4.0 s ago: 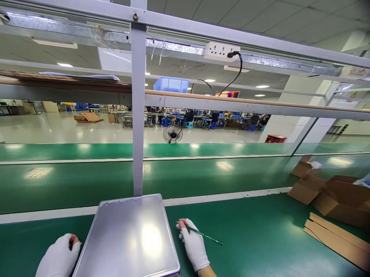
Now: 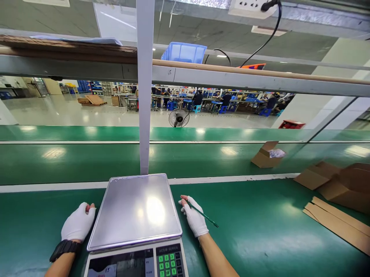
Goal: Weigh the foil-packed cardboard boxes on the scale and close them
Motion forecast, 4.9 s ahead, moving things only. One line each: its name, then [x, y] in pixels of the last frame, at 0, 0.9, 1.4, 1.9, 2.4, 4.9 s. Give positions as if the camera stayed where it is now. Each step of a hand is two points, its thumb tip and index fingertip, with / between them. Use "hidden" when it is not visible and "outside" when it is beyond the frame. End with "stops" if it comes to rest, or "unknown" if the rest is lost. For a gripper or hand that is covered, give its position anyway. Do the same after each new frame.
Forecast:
green pencil: [200, 212] [199, 212] [200, 212] [200, 211] [200, 212] [209, 156]
cardboard box with foil pack: [267, 156] [267, 156] [267, 156] [267, 156] [267, 156] [191, 155]
left hand: [94, 203]/[89, 214] [94, 203]/[89, 215] [94, 204]/[88, 215] [94, 203]/[88, 215] [94, 203]/[88, 215] [99, 201]/[96, 208]
right hand: [182, 199]/[181, 198] [183, 199]/[181, 198] [182, 198]/[181, 197] [182, 199]/[181, 198] [182, 199]/[181, 197] [202, 152]/[201, 157]

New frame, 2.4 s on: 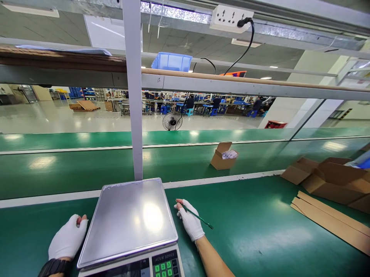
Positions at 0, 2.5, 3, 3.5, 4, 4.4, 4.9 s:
green pencil: [195, 215] [202, 158] [202, 197] [206, 246] [216, 181] [148, 172] [132, 172]
cardboard box with foil pack: [223, 158] [185, 158] [144, 187] [139, 188] [139, 188] [135, 192] [138, 188]
left hand: [86, 215]/[80, 228] [91, 212]/[88, 220] [85, 217]/[81, 226] [77, 248]/[71, 263] [60, 232]/[63, 240] [103, 199]/[106, 209] [99, 203]/[108, 203]
right hand: [178, 203]/[176, 202] [195, 155]/[194, 159] [173, 178]/[170, 182] [193, 223]/[192, 216] [192, 188]/[191, 199] [116, 186]/[124, 196] [107, 193]/[115, 202]

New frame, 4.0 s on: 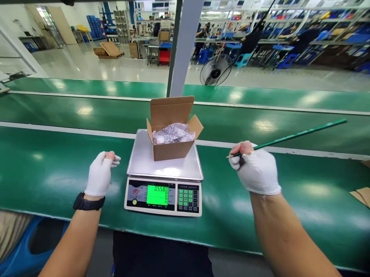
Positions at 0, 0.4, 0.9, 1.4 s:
green pencil: [287, 138] [199, 112] [174, 115] [174, 114]
left hand: [114, 153]/[116, 159] [144, 136]/[146, 144] [141, 138]/[148, 141] [141, 138]/[148, 140]
right hand: [243, 141]/[233, 154] [162, 122]/[166, 135] [148, 131]/[154, 141] [150, 131]/[155, 141]

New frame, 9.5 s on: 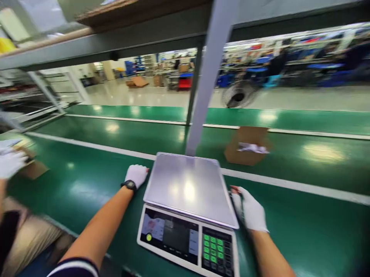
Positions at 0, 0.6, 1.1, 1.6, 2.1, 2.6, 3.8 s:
green pencil: [242, 206] [241, 207] [273, 190] [328, 160] [270, 242] [294, 250] [213, 162]
cardboard box with foil pack: [247, 148] [247, 148] [214, 144] [247, 150] [200, 173] [200, 173] [197, 175]
left hand: [152, 174]/[147, 172] [142, 174]/[137, 173] [141, 168]/[139, 176] [140, 169]/[139, 176] [136, 182]/[135, 192] [133, 200]/[133, 207] [166, 174]/[175, 177]
right hand: [232, 190]/[229, 187] [230, 190]/[228, 189] [226, 142]/[226, 145] [274, 146]/[279, 154] [248, 210]/[245, 209] [260, 209]/[252, 203] [174, 174]/[181, 186]

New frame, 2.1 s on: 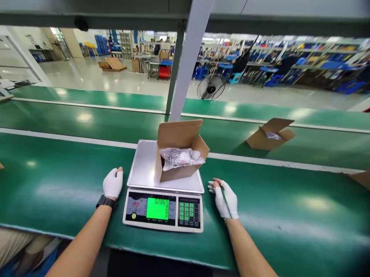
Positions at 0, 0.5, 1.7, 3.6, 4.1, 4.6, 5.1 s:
green pencil: [225, 199] [239, 200] [190, 141] hidden hidden hidden [241, 189]
cardboard box with foil pack: [180, 155] [180, 155] [176, 157] [73, 170] [75, 159] [61, 157] [61, 157]
cardboard box with foil pack: [270, 136] [270, 136] [270, 136] [196, 128] [192, 135] [187, 146] [177, 162]
left hand: [120, 170]/[120, 179] [118, 185]/[119, 191] [150, 156]/[158, 159] [93, 182]/[77, 179] [84, 175]/[72, 176] [91, 180]/[89, 183] [102, 186]/[100, 188]
right hand: [213, 180]/[212, 181] [221, 177]/[216, 174] [158, 154]/[164, 164] [202, 126]/[204, 130] unknown

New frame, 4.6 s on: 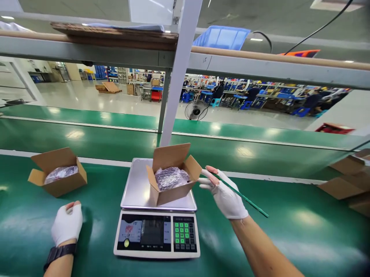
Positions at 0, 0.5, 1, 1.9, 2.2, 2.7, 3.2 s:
green pencil: hidden [229, 203] [260, 184] [181, 163] [180, 163] [224, 172] [193, 183]
cardboard box with foil pack: [177, 162] [169, 178] [169, 178] [168, 176] [168, 175] [164, 179] [167, 183]
left hand: [80, 202]/[75, 207] [91, 208]/[88, 212] [131, 183]/[130, 185] [142, 181]/[145, 179] [142, 181]/[146, 178] [135, 177]/[142, 175] unknown

